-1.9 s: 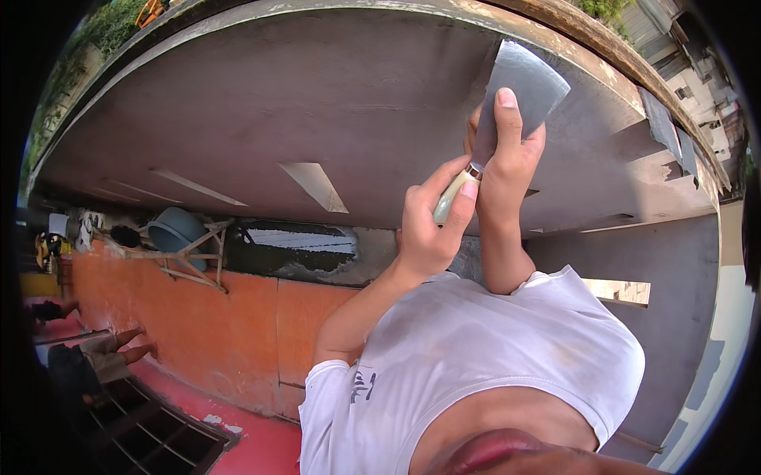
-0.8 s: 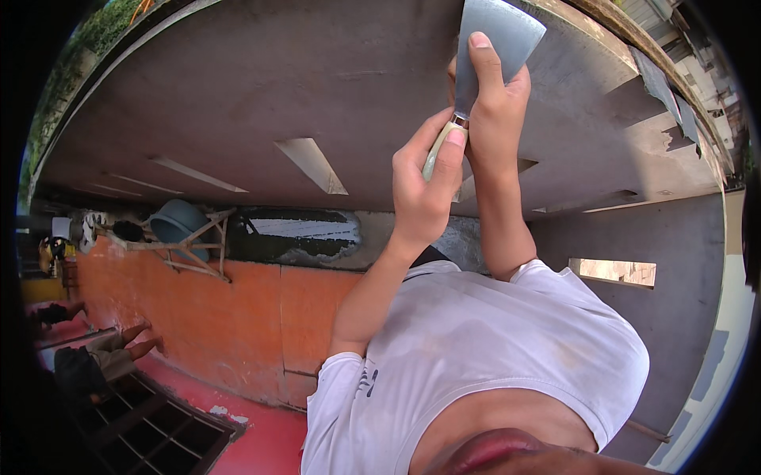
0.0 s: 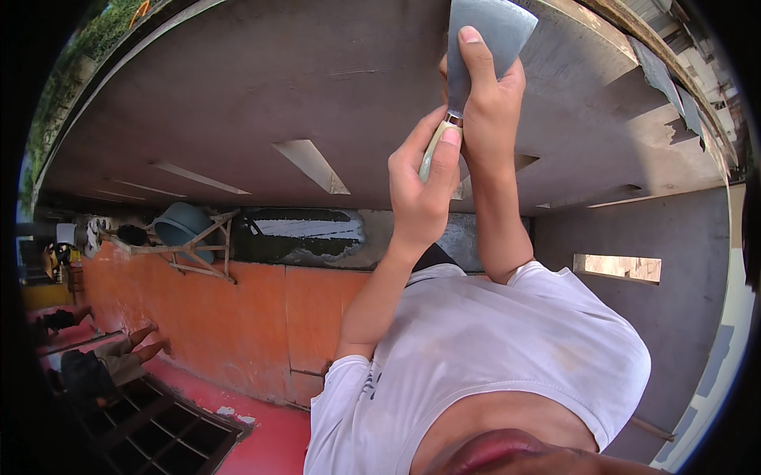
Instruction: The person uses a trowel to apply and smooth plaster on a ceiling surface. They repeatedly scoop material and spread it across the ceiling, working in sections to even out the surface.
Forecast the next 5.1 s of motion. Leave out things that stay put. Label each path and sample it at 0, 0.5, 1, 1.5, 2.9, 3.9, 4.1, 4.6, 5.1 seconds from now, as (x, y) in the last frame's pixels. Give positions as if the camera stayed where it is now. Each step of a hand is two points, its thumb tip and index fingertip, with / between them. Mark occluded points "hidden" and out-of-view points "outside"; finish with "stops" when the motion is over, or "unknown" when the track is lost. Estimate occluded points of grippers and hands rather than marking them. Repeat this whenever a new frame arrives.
metal putty knife with cream handle: (463, 78) (464, 79) (446, 159) (345, 283) (450, 278) (469, 282) (496, 266) (528, 258) (571, 230)
left hand: (451, 130)/(459, 109) (451, 130)/(460, 106) (436, 193)/(444, 178) (347, 288)/(354, 293) (448, 291)/(448, 292) (472, 299)/(465, 287) (495, 292)/(488, 272) (515, 282)/(522, 265) (558, 255)/(564, 230)
right hand: (469, 29)/(457, 44) (473, 30)/(460, 47) (448, 133)/(440, 137) (484, 271)/(481, 273) (491, 312)/(489, 316) (497, 289)/(495, 288) (514, 260)/(505, 260) (583, 241)/(558, 232) (588, 222)/(580, 221)

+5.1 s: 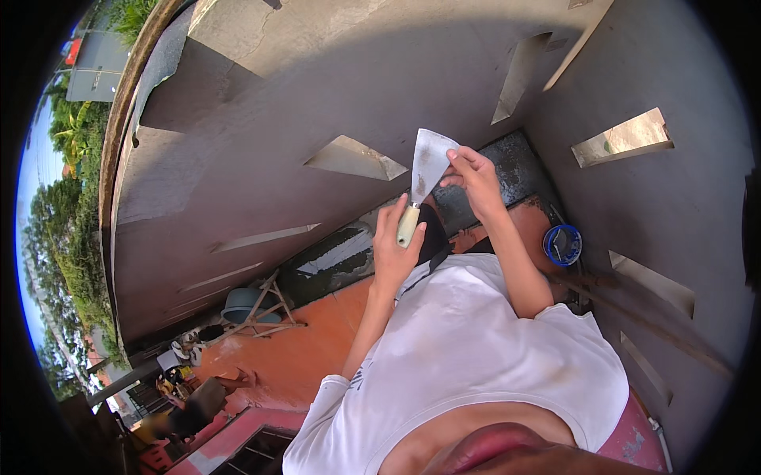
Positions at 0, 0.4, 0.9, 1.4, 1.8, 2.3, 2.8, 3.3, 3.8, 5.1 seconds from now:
metal putty knife with cream handle: (423, 183) (369, 112) (350, 75) (347, 72) (353, 62) (350, 64) (362, 49) (364, 63) (354, 62) (366, 51)
left hand: (421, 222)/(405, 194) (381, 176)/(350, 141) (370, 145)/(333, 119) (368, 142)/(331, 117) (378, 129)/(329, 101) (367, 132)/(327, 102) (376, 119)/(343, 86) (382, 132)/(346, 101) (371, 124)/(336, 91) (379, 119)/(344, 87)
right hand: (450, 152)/(441, 158) (403, 63)/(385, 66) (383, 24)/(361, 48) (383, 19)/(360, 43) (387, 11)/(364, 36) (388, 8)/(365, 35) outside/(375, 26) (405, 6)/(378, 36) (394, 6)/(367, 34) outside/(379, 23)

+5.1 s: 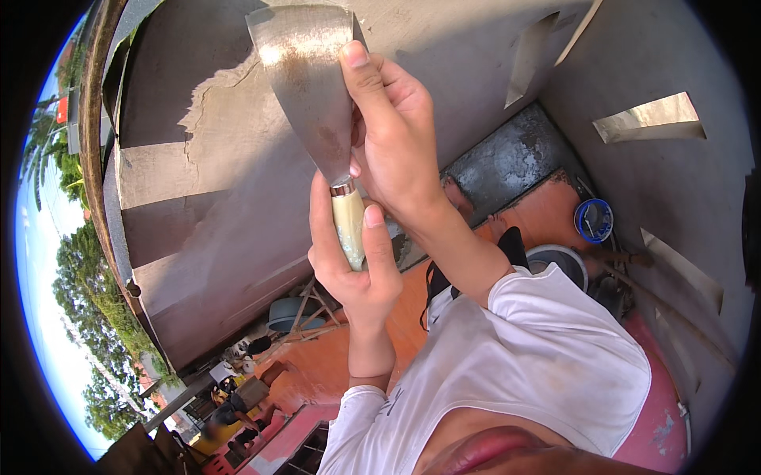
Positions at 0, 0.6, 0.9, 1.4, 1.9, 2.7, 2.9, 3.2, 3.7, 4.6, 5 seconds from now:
metal putty knife with cream handle: (328, 135) (329, 150) (329, 149) (322, 153) (355, 127) (346, 136) (329, 151) (337, 150) (352, 135) (434, 249) (477, 250)
left hand: (368, 213)/(321, 174) (369, 222)/(325, 185) (364, 220)/(323, 183) (362, 214)/(320, 173) (390, 195)/(339, 146) (387, 205)/(336, 161) (377, 214)/(330, 173) (379, 213)/(334, 174) (381, 207)/(333, 164) (441, 285)/(428, 265) (472, 288)/(465, 262)
right hand: (363, 43)/(334, 91) (355, 64)/(327, 102) (353, 63)/(328, 101) (353, 59)/(331, 105) (384, 35)/(352, 77) (373, 40)/(343, 86) (355, 56)/(332, 102) (363, 54)/(337, 98) (380, 37)/(347, 87) (472, 229)/(473, 234) (519, 186)/(498, 200)

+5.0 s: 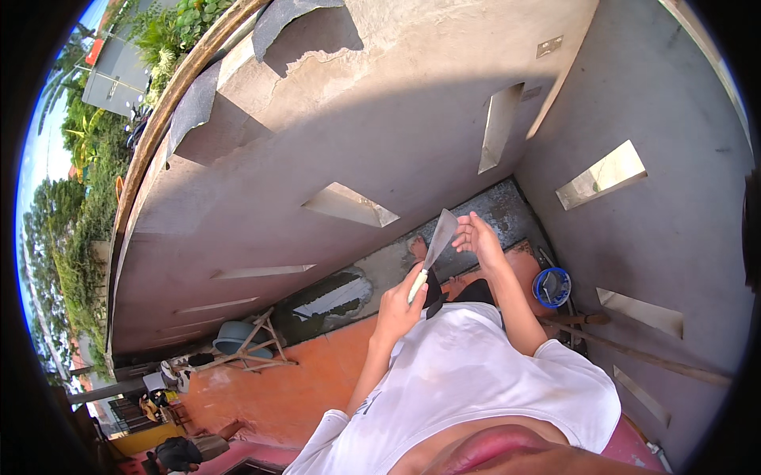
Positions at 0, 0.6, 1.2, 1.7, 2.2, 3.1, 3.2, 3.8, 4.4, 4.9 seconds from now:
metal putty knife with cream handle: (433, 254) (456, 287) (463, 304) (497, 211) (499, 217) (406, 115) (405, 113) (391, 114) (384, 116) (382, 120)
left hand: (425, 286)/(422, 264) (439, 311)/(442, 289) (449, 333)/(452, 309) (507, 253)/(489, 229) (504, 257)/(491, 235) (414, 186)/(394, 137) (413, 187)/(391, 137) (408, 187)/(388, 146) (396, 207)/(381, 155) (393, 199)/(375, 163)
right hand: (475, 212)/(456, 224) (488, 262)/(485, 258) (485, 281)/(476, 281) (505, 184)/(492, 192) (505, 186)/(495, 197) (404, 72)/(389, 97) (404, 71)/(388, 95) (391, 76)/(388, 100) (393, 78)/(394, 105) (392, 79)/(402, 107)

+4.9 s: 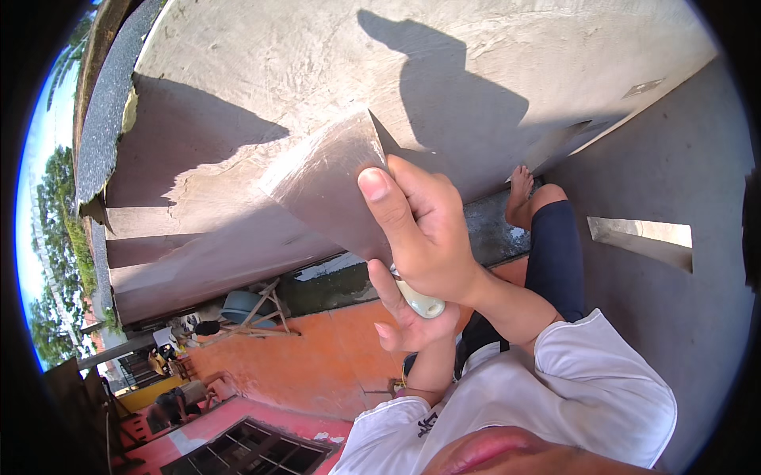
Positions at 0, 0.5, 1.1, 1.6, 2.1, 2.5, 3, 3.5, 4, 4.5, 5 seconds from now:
metal putty knife with cream handle: (357, 217) (338, 220) (329, 224) (340, 230) (350, 216) (338, 232) (333, 236) (329, 229) (333, 227) (334, 224) (516, 194)
left hand: (368, 331)/(356, 250) (361, 347)/(338, 263) (356, 351)/(331, 271) (345, 361)/(333, 282) (334, 375)/(338, 280) (327, 378)/(321, 288) (337, 379)/(311, 277) (334, 389)/(318, 290) (340, 388)/(319, 278) (341, 381)/(319, 284) (474, 285)/(462, 211)
right hand: (362, 179)/(385, 219) (349, 184)/(366, 223) (342, 186)/(346, 222) (358, 186)/(337, 221) (377, 154)/(345, 205) (359, 177)/(338, 222) (355, 170)/(337, 221) (353, 182)/(320, 211) (361, 171)/(336, 211) (365, 169)/(328, 206) (562, 153)/(524, 157)

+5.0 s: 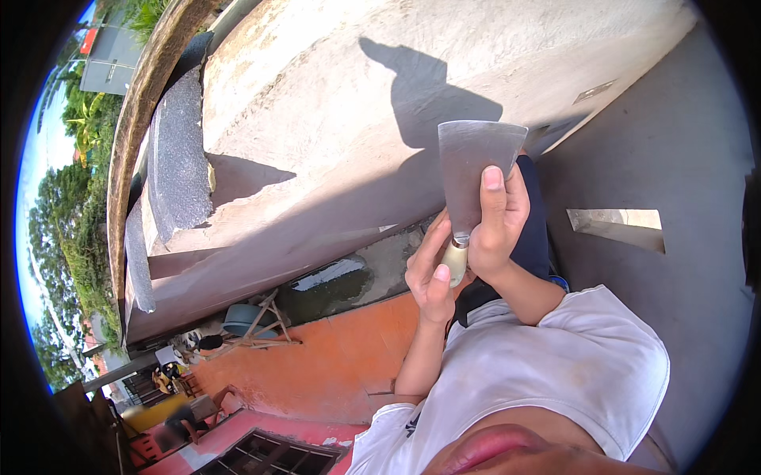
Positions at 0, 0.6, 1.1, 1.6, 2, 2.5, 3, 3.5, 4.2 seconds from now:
metal putty knife with cream handle: (467, 202) (509, 199) (467, 210) (418, 213) (430, 199) (423, 188) (534, 193) (583, 193) (590, 143)
left hand: (443, 275)/(430, 217) (496, 256)/(496, 231) (479, 271)/(483, 224) (447, 261)/(459, 227) (453, 237)/(468, 208) (437, 234)/(440, 182) (539, 250)/(531, 212) (575, 246)/(568, 209) (593, 206)/(580, 165)
right hand: (496, 170)/(468, 175) (534, 161)/(515, 167) (468, 184)/(441, 176) (399, 197)/(385, 192) (404, 177)/(399, 182) (413, 166)/(405, 188) (584, 161)/(566, 152) (557, 157)/(590, 164) (555, 87)/(584, 121)

